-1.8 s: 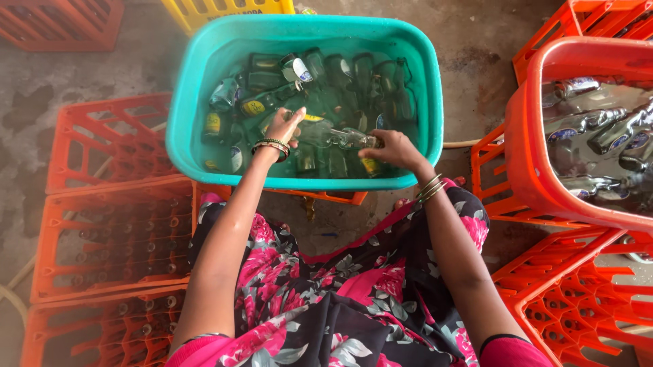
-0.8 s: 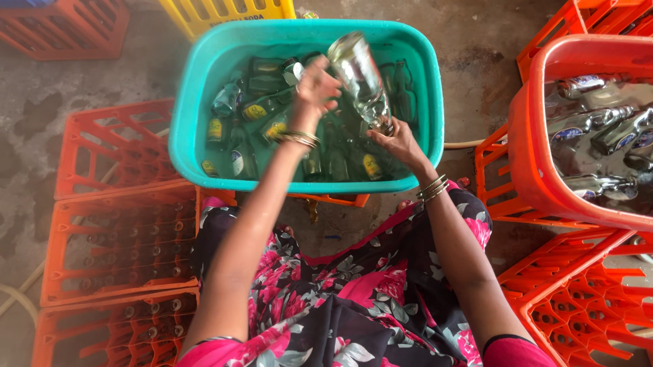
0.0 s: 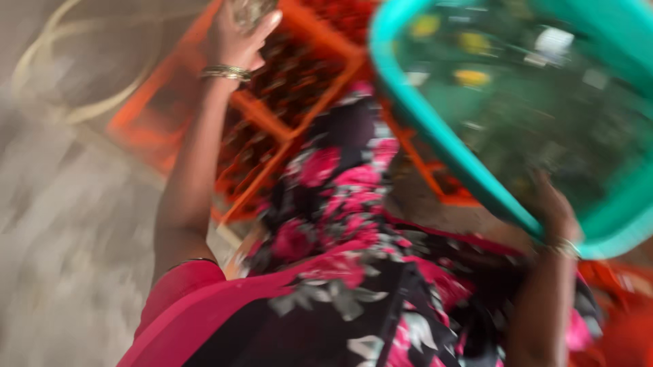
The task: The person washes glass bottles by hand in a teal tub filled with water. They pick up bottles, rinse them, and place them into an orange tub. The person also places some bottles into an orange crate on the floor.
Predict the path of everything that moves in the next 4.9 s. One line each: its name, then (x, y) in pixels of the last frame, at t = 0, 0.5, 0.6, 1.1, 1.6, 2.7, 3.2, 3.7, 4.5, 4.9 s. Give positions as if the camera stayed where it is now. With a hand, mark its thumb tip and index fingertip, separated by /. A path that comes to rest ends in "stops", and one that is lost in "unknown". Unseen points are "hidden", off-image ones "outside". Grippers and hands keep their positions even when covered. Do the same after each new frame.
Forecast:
clear glass bottle with yellow label: (251, 12) (207, 151) (216, 145) hidden hidden hidden hidden hidden hidden hidden
clear glass bottle with yellow label: (539, 181) (547, 180) (549, 180) (539, 190) (553, 179) (558, 149) (541, 146) (520, 154) (650, 181) outside
left hand: (277, 26)/(258, 17) (213, 165)/(191, 163) (223, 157)/(200, 151) (218, 122)/(203, 113) (224, 131)/(218, 126) (503, 159)/(539, 120) (500, 148)/(504, 114) (507, 124)/(491, 127) outside/(629, 131) outside
right hand: (517, 189)/(535, 170) (523, 189)/(533, 198) (524, 194)/(534, 201) (508, 217)/(521, 221) (546, 213)/(557, 214) (637, 175)/(652, 154) (614, 173)/(611, 164) (590, 178)/(577, 180) outside outside

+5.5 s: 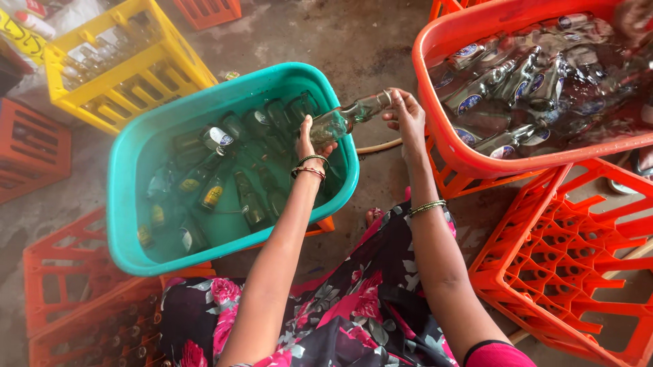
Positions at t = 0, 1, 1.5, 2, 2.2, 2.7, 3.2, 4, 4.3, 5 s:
clear glass bottle with yellow label: (345, 118) (336, 114) (340, 109) (342, 106) (343, 105) (343, 102) (343, 102) (334, 115) (333, 114) (323, 108)
left hand: (306, 108)/(320, 119) (309, 97)/(306, 109) (311, 91)/(307, 103) (318, 87)/(309, 98) (320, 86)/(310, 98) (322, 83)/(311, 94) (323, 82)/(310, 94) (306, 100)/(300, 116) (304, 98)/(298, 115) (307, 90)/(294, 104)
right hand: (395, 92)/(389, 92) (383, 96)/(393, 92) (388, 94)/(397, 91) (392, 98)/(399, 92) (393, 100)/(399, 93) (394, 100)/(398, 92) (395, 98)/(398, 93) (377, 99)/(382, 90) (375, 99)/(380, 90) (369, 103)/(372, 94)

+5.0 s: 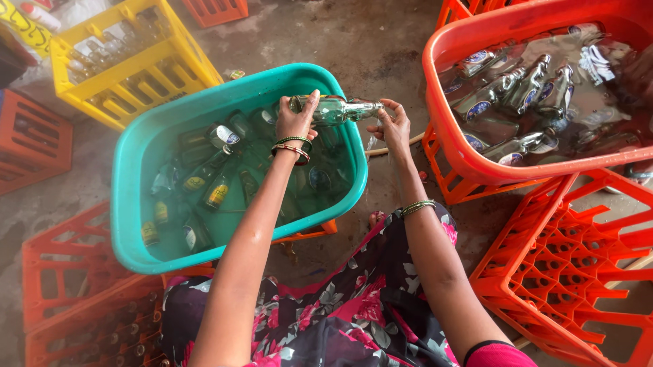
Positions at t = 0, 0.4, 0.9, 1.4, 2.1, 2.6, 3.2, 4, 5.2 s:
clear glass bottle with yellow label: (333, 110) (294, 145) (264, 177) (265, 169) (262, 163) (271, 160) (284, 168) (282, 144) (291, 136)
left hand: (318, 92)/(303, 105) (274, 149)/(264, 155) (280, 190)/(261, 187) (273, 190)/(244, 178) (269, 186)/(240, 172) (284, 182)/(261, 172) (244, 169)/(252, 161) (267, 133)/(258, 129) (272, 126)/(255, 118)
right hand: (379, 106)/(381, 97) (330, 123)/(330, 115) (294, 135)/(289, 141) (284, 135)/(281, 136) (295, 145)/(298, 134) (283, 130)/(284, 118) (326, 140)/(322, 143) (329, 133)/(323, 139) (339, 124)/(334, 126)

